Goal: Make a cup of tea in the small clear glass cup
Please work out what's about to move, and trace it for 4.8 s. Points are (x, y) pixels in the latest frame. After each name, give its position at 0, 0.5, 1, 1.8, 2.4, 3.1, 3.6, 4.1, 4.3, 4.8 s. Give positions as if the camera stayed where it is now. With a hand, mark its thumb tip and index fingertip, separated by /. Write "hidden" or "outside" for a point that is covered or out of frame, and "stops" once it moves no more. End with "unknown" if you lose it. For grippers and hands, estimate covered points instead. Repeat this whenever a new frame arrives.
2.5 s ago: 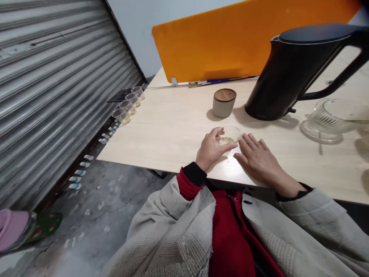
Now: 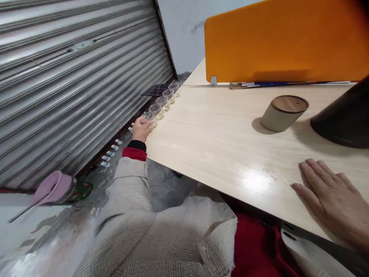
left hand: (153, 121)/(145, 118) (154, 122)/(146, 117) (145, 138)/(132, 133) (197, 153)/(198, 149) (235, 163)/(234, 157) (270, 183)/(267, 187) (271, 184)/(269, 182) (271, 184)/(268, 183) (272, 184)/(269, 183) (271, 180)/(271, 178)

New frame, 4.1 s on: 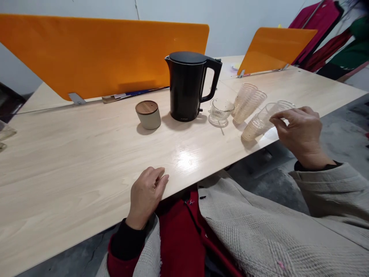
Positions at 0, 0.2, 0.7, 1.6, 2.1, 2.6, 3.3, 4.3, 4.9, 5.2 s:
clear plastic cup: (268, 116) (281, 104) (173, 145) (157, 147) stops
grey-green ceramic tea canister: (149, 118) (149, 118) (149, 118) (149, 118) (149, 118) (150, 119) (186, 148) (165, 180) (169, 172) (167, 168)
round wooden lid: (146, 107) (146, 107) (146, 107) (146, 107) (146, 107) (149, 108) (189, 136) (164, 176) (176, 148) (191, 141)
left hand: (165, 175)/(166, 175) (165, 175)/(166, 175) (161, 174)/(163, 171) (158, 174)/(160, 172) (158, 174)/(160, 171) (157, 175)/(159, 172) (166, 178)/(165, 172) (182, 187)/(159, 163) (179, 186)/(158, 159) (179, 181)/(156, 155)
right hand: (272, 116)/(272, 119) (285, 108)/(285, 111) (179, 146)/(180, 150) (161, 147)/(156, 134) (145, 119)/(149, 95) (142, 117)/(148, 99) (184, 151)/(184, 123) (160, 196)/(157, 160) (176, 156)/(174, 133) (189, 147)/(189, 130)

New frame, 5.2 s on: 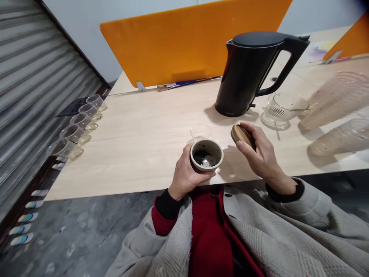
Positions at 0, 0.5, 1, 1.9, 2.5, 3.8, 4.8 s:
round wooden lid: (243, 137) (245, 145) (245, 141) stops
long thin golden spoon: (293, 109) (293, 109) hidden hidden (215, 154) (218, 160) (224, 147)
left hand: (215, 174)/(198, 143) (220, 173)/(202, 142) (217, 174)/(197, 142) (193, 167)/(193, 156) (194, 168)/(193, 158) stops
right hand: (235, 143)/(238, 124) (236, 151)/(242, 134) unknown

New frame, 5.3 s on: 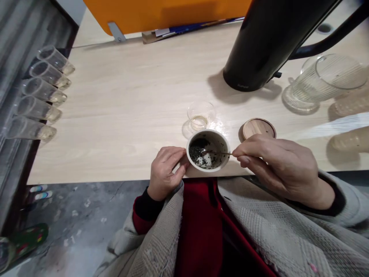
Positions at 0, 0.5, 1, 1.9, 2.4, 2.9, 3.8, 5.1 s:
grey-green ceramic tea canister: (208, 152) (208, 152) (208, 152) (208, 152) (208, 152) (208, 152) (208, 153) (204, 168)
round wooden lid: (258, 131) (258, 131) (258, 131) (258, 131) (258, 131) (258, 131) (258, 141) (210, 169)
long thin golden spoon: (228, 154) (225, 156) (246, 131) (238, 110) outside (337, 86) (350, 88) (350, 88)
left hand: (185, 161)/(189, 154) (186, 159)/(189, 154) (185, 161)/(189, 155) (184, 162)/(188, 155) (184, 161)/(188, 156) (184, 162)/(188, 156) (216, 173)/(197, 136) (222, 185)/(205, 144)
right hand: (237, 157)/(233, 159) (235, 158)/(228, 162) (270, 114)/(269, 121) (258, 114)/(249, 110) outside (354, 83)/(349, 75) (240, 155)/(247, 117) (200, 185)/(193, 147)

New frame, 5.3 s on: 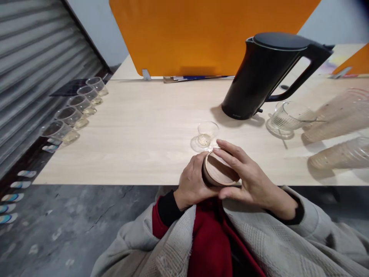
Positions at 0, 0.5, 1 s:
grey-green ceramic tea canister: (213, 172) (175, 126) hidden
round wooden lid: (221, 168) (169, 112) (199, 84)
left hand: (230, 193)/(211, 152) (184, 138)/(159, 110) unknown
right hand: (219, 199)/(214, 150) (246, 157)/(242, 145) (240, 158)/(237, 148)

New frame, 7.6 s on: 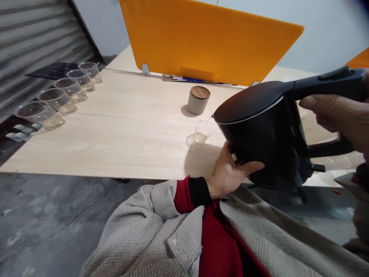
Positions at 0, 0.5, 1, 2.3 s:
black electric kettle: (265, 138) (272, 129) (278, 120) (248, 86)

